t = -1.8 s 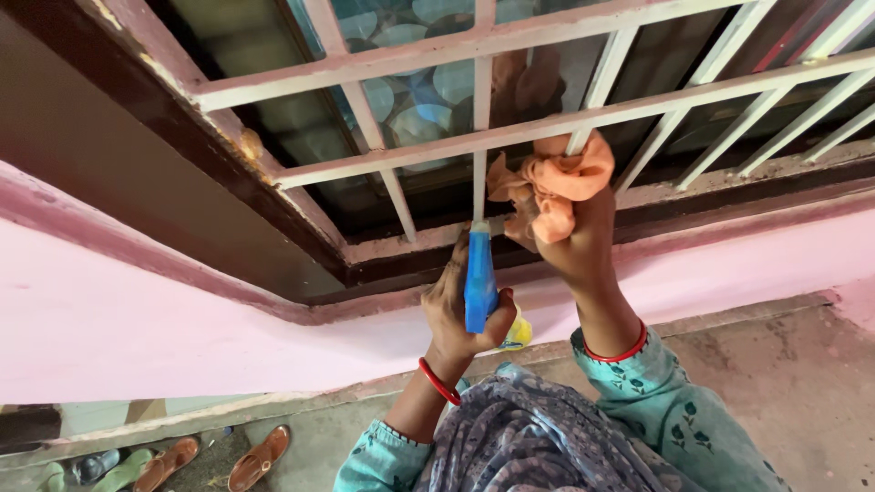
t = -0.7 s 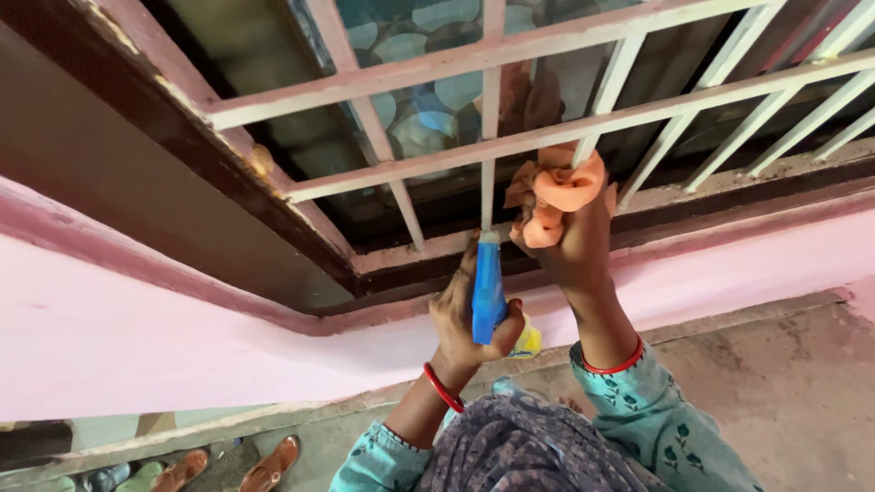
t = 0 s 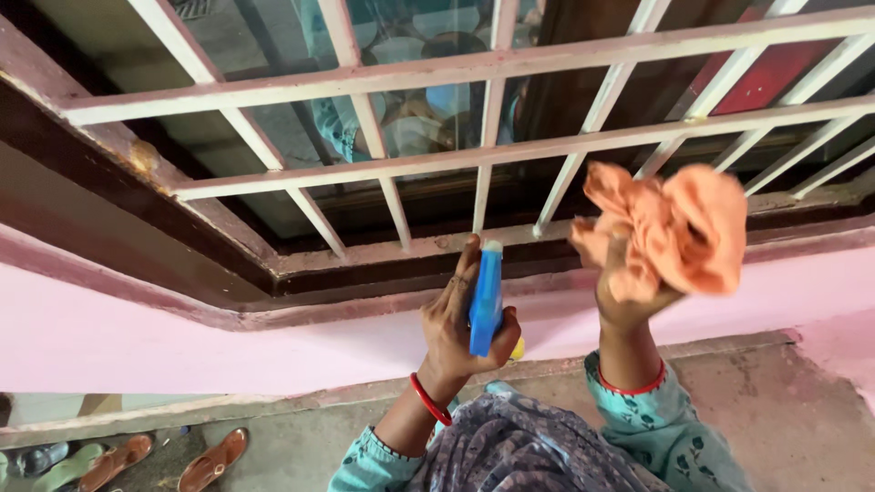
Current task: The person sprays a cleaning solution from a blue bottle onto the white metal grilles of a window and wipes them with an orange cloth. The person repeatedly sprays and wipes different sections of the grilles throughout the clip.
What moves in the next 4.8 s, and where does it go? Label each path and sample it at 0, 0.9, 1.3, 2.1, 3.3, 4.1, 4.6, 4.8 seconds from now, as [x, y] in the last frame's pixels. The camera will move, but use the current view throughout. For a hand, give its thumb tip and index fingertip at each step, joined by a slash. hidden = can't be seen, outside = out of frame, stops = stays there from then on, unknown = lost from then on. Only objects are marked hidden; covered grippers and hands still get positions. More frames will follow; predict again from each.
orange cloth: [663, 228] [550, 205] [552, 211] [553, 206] [561, 181] [550, 203] [541, 211] [564, 186]
right hand: [608, 225]/[632, 183] [518, 217]/[528, 212] [510, 222]/[535, 212] [513, 219]/[541, 211] [524, 185]/[555, 132] [537, 206]/[522, 190] [495, 221]/[506, 195] [518, 182]/[540, 153]

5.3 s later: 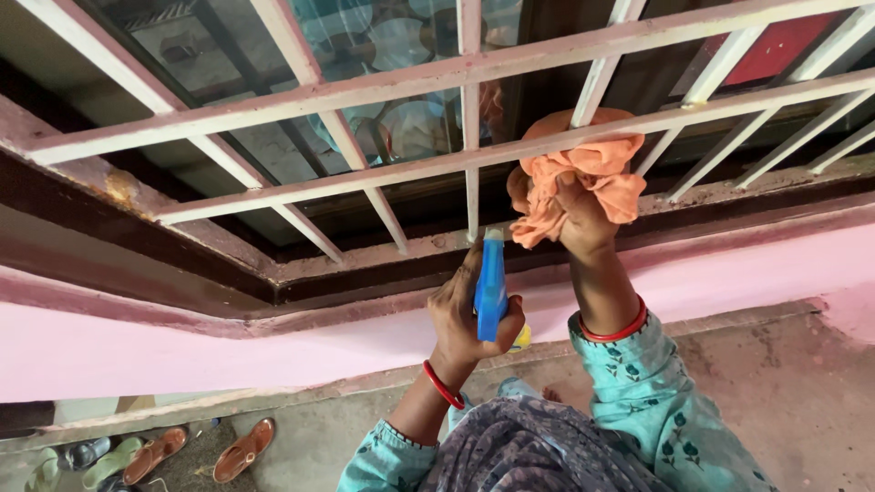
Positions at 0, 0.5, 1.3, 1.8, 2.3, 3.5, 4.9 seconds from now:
orange cloth: [574, 169] [563, 179] [554, 189] [563, 172] [545, 194] [559, 178] [561, 178]
right hand: [561, 178]/[558, 146] [568, 178]/[556, 132] [515, 196]/[529, 168] [539, 178]/[524, 155] [516, 203]/[515, 182] [530, 185]/[540, 146] [528, 173]/[545, 154]

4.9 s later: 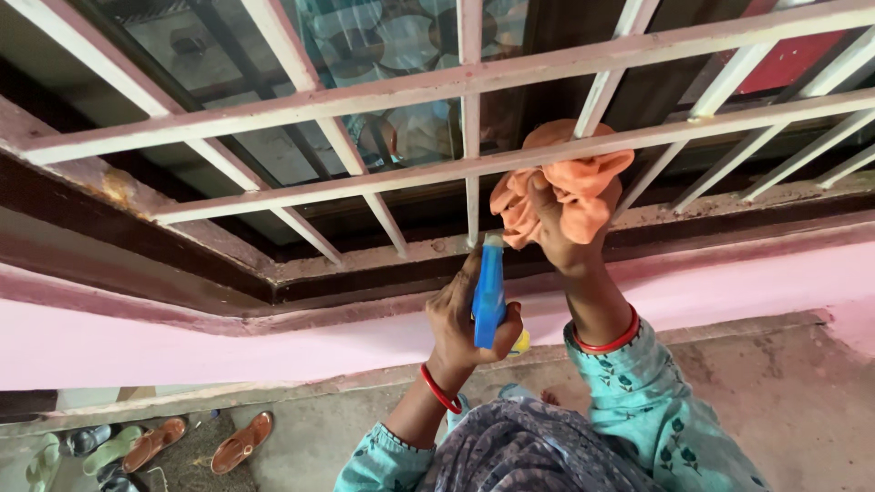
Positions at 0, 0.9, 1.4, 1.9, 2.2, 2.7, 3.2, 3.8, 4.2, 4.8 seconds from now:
spray bottle with blue head and yellow liquid: [489, 305] [485, 297] [491, 303] [490, 298] [486, 292] [486, 288] [493, 296] [493, 287] [498, 305] [463, 289]
orange cloth: [565, 182] [535, 203] [556, 183] [566, 190] [554, 194] [537, 204] [558, 185] [546, 198] [566, 164] [572, 208]
left hand: [508, 308]/[480, 242] [505, 300]/[477, 236] [511, 305]/[480, 241] [509, 303]/[480, 242] [505, 298]/[476, 236] [507, 295]/[477, 229] [510, 300]/[484, 236] [512, 290]/[481, 228] [511, 309]/[493, 258] [486, 290]/[456, 238]
right hand: [532, 175]/[549, 157] [500, 203]/[514, 198] [530, 174]/[538, 166] [555, 195]/[545, 157] [538, 193]/[530, 166] [501, 207]/[526, 188] [531, 170]/[540, 148] [514, 214]/[523, 198] [526, 166]/[554, 144] [538, 209]/[536, 193]

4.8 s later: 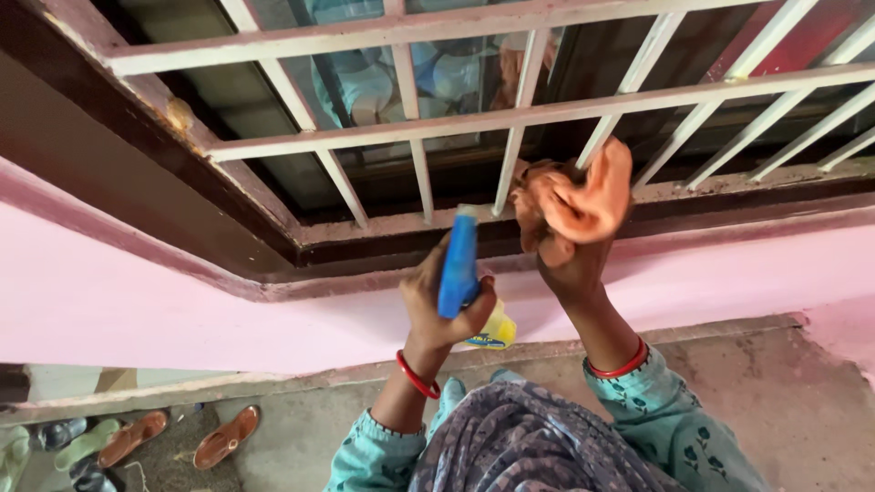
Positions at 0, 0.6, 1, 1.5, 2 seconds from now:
spray bottle with blue head and yellow liquid: [461, 277] [444, 263] [441, 239] [458, 261] [485, 269]
orange cloth: [574, 201] [534, 154] [543, 163] [560, 156] [560, 182]
left hand: [484, 279]/[456, 226] [478, 272]/[439, 193] [492, 257]/[416, 147] [485, 277]/[468, 190] [501, 281]/[506, 223]
right hand: [540, 200]/[539, 185] [505, 142]/[513, 116] [511, 154]/[518, 139] [517, 144]/[535, 125] [514, 187]/[520, 177]

